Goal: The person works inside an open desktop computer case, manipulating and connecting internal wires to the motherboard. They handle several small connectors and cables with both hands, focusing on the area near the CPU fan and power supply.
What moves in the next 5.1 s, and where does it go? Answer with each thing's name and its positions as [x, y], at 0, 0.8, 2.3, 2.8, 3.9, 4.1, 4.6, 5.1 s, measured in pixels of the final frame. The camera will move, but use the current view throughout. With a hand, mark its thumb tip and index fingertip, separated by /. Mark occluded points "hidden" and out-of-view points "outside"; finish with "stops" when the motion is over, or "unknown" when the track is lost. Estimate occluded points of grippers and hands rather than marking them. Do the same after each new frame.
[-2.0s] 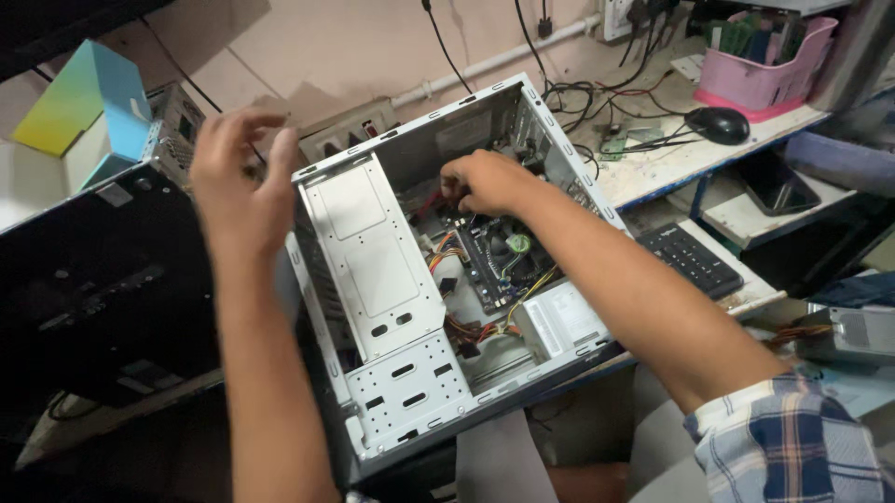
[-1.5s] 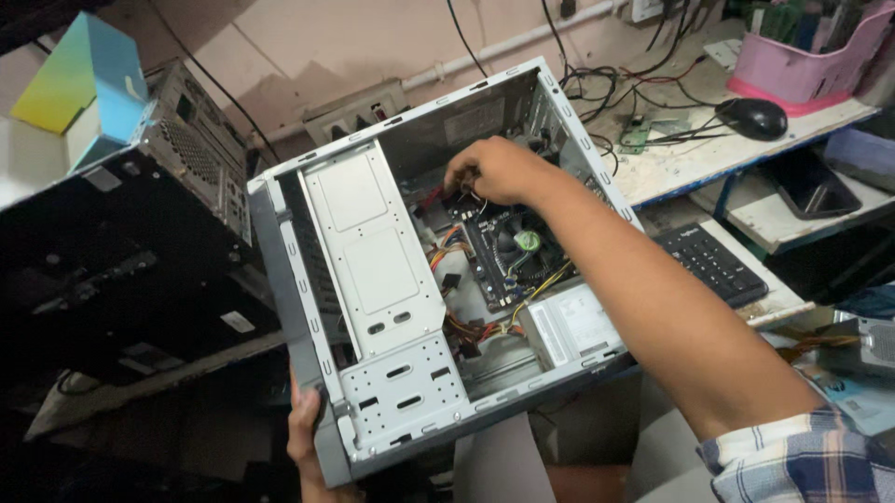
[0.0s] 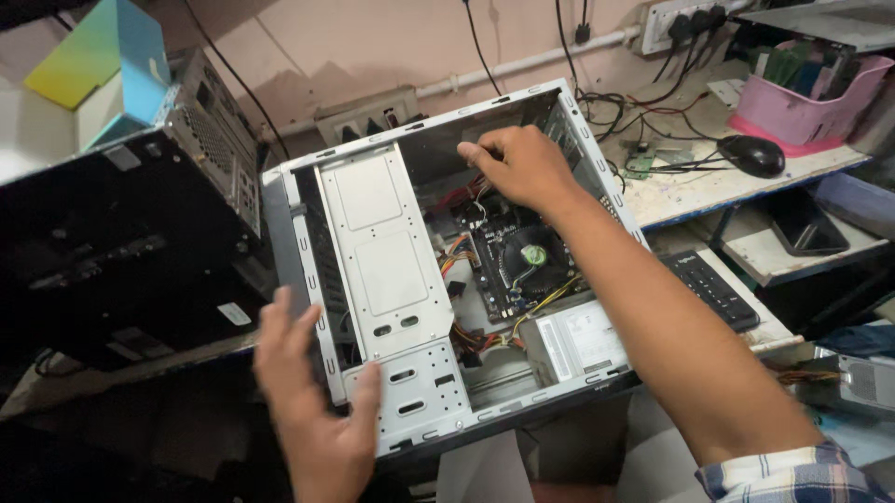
left hand: [372, 371]/[310, 316] [398, 387]/[372, 336] stops
right hand: [463, 155]/[478, 167] [483, 201]/[480, 190] [498, 199]/[487, 195] [489, 217]/[481, 209] [470, 181]/[469, 176] [469, 191]/[468, 182] [467, 180]/[463, 179] [468, 182]/[464, 185]

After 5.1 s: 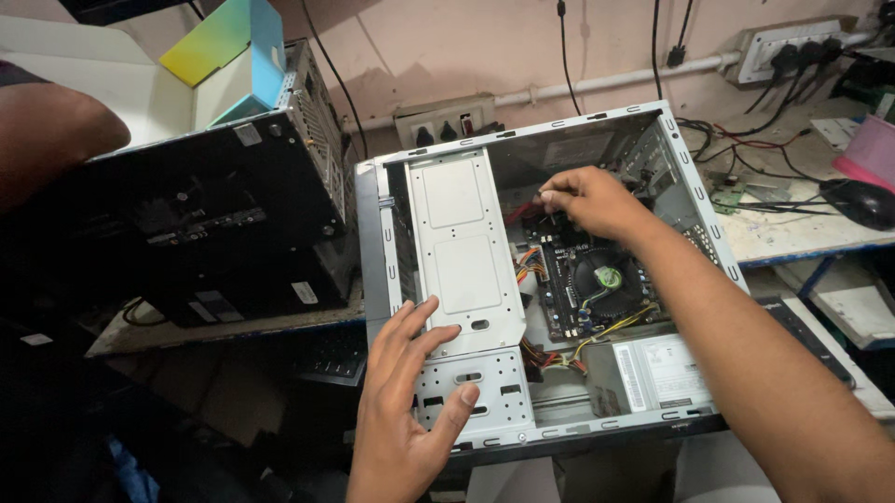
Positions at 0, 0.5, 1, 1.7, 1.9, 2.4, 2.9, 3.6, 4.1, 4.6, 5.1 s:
right hand: [546, 197]/[540, 200] [544, 206]/[540, 200] [553, 194]/[546, 196] [554, 194]/[548, 192] [552, 192]/[550, 181] [569, 217]/[549, 214] [553, 214]/[545, 205] [557, 212]/[546, 204] [549, 238]/[547, 209] [562, 197]/[557, 190] [577, 188]/[567, 177]

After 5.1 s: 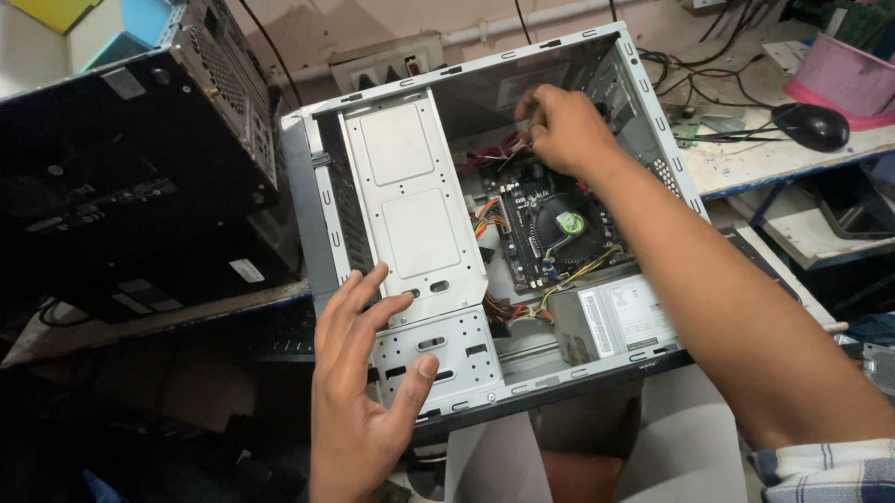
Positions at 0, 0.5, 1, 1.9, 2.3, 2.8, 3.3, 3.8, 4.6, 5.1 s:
bundle of thin red, white and black connector wires: [509, 149] [514, 150] [511, 151] [532, 134] [537, 132] [531, 140] [532, 149] [525, 145] stops
left hand: [432, 359]/[405, 305] [435, 355]/[406, 303] [469, 327]/[447, 276] [507, 147]/[508, 144] [518, 138]/[514, 140] [510, 132]/[507, 132] [504, 129]/[506, 128] stops
right hand: [536, 130]/[524, 119] [542, 122]/[539, 93] [536, 131]/[533, 125] [538, 142]/[530, 125] [536, 144]/[525, 124] [535, 150]/[528, 133] [540, 158]/[542, 141] [523, 148]/[515, 139] stops

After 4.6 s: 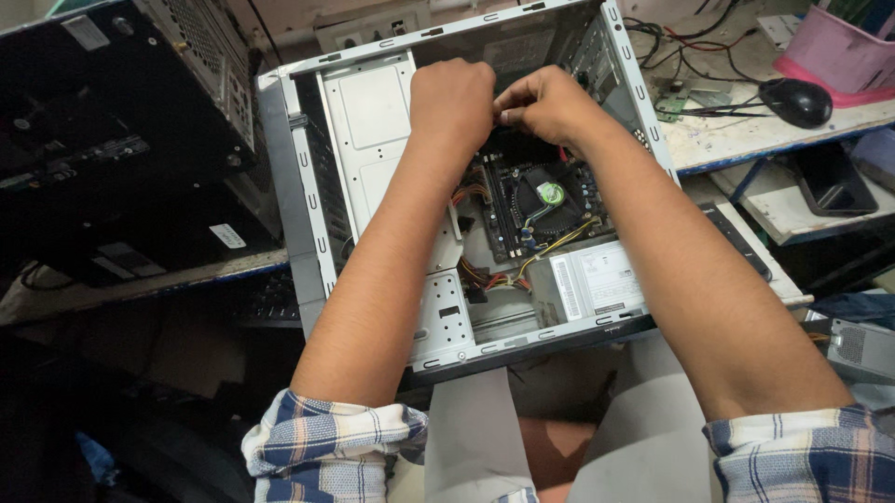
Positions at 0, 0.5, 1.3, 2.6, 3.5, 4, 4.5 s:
bundle of thin red, white and black connector wires: [499, 116] [498, 113] [501, 109] [501, 121] [499, 112] [460, 136] [462, 136]
left hand: [483, 106]/[475, 98] [481, 105]/[476, 98] [485, 108]/[491, 98] [492, 116]/[480, 105] [497, 87]/[498, 74] [449, 53]/[448, 39] [440, 57]/[435, 50]
right hand: [504, 121]/[494, 114] [504, 117]/[500, 114] [504, 114]/[502, 116] [505, 118]/[499, 118] [498, 117]/[493, 120] [485, 144]/[481, 133] [492, 143]/[480, 130]

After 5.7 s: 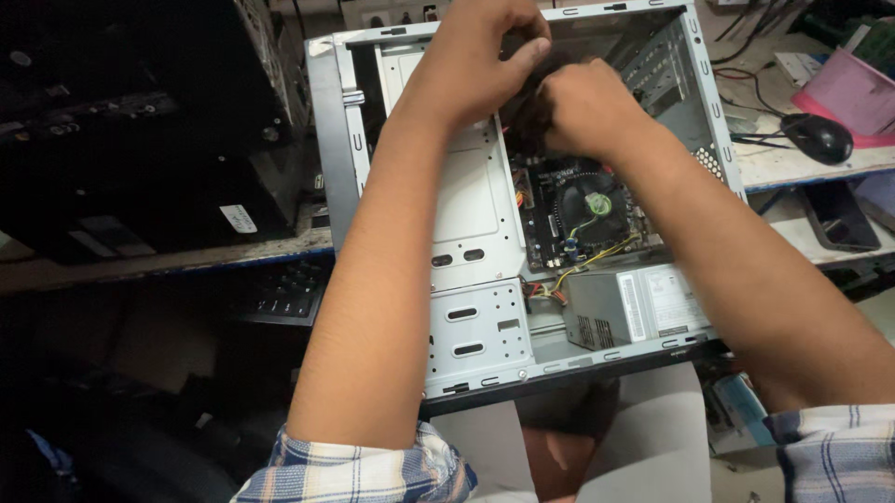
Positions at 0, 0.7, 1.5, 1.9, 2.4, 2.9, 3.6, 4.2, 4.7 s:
bundle of thin red, white and black connector wires: [526, 129] [533, 136] [526, 125] [531, 127] [536, 118] [532, 122] [532, 119] [524, 117] [580, 118]
left hand: [546, 46]/[538, 36] [557, 44]/[549, 35] [559, 48]/[550, 36] [556, 52]/[549, 39] [558, 55]/[549, 42] [561, 57]/[554, 44] [562, 59]/[555, 46] [558, 62]/[551, 46] [571, 117]/[570, 111]
right hand: [548, 133]/[532, 127] [563, 125]/[540, 117] [543, 129]/[538, 113] [564, 136]/[530, 124] [557, 101]/[545, 85] [566, 97]/[548, 83] [576, 87]/[555, 83] [573, 89]/[547, 85] [577, 90]/[555, 88]

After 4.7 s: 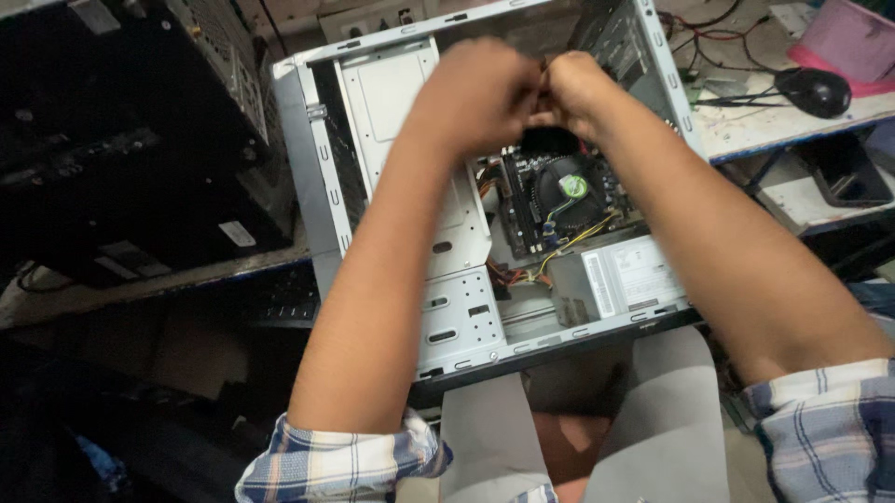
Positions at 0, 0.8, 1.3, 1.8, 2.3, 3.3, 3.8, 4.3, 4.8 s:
bundle of thin red, white and black connector wires: [538, 106] [530, 89] [494, 114] [489, 115] [481, 118] [479, 128] [488, 116] [481, 133] [481, 121]
left hand: [519, 108]/[517, 102] [508, 115]/[515, 78] [447, 1]/outside [438, 28]/[436, 19] [443, 34]/[442, 24] [446, 41]/[443, 29] stops
right hand: [538, 78]/[517, 79] [522, 89]/[515, 71] [509, 107]/[513, 87] [504, 103]/[502, 90] [502, 121]/[491, 107] [507, 125]/[486, 121] [512, 91]/[502, 75] [517, 135]/[490, 133] [495, 105]/[493, 95]

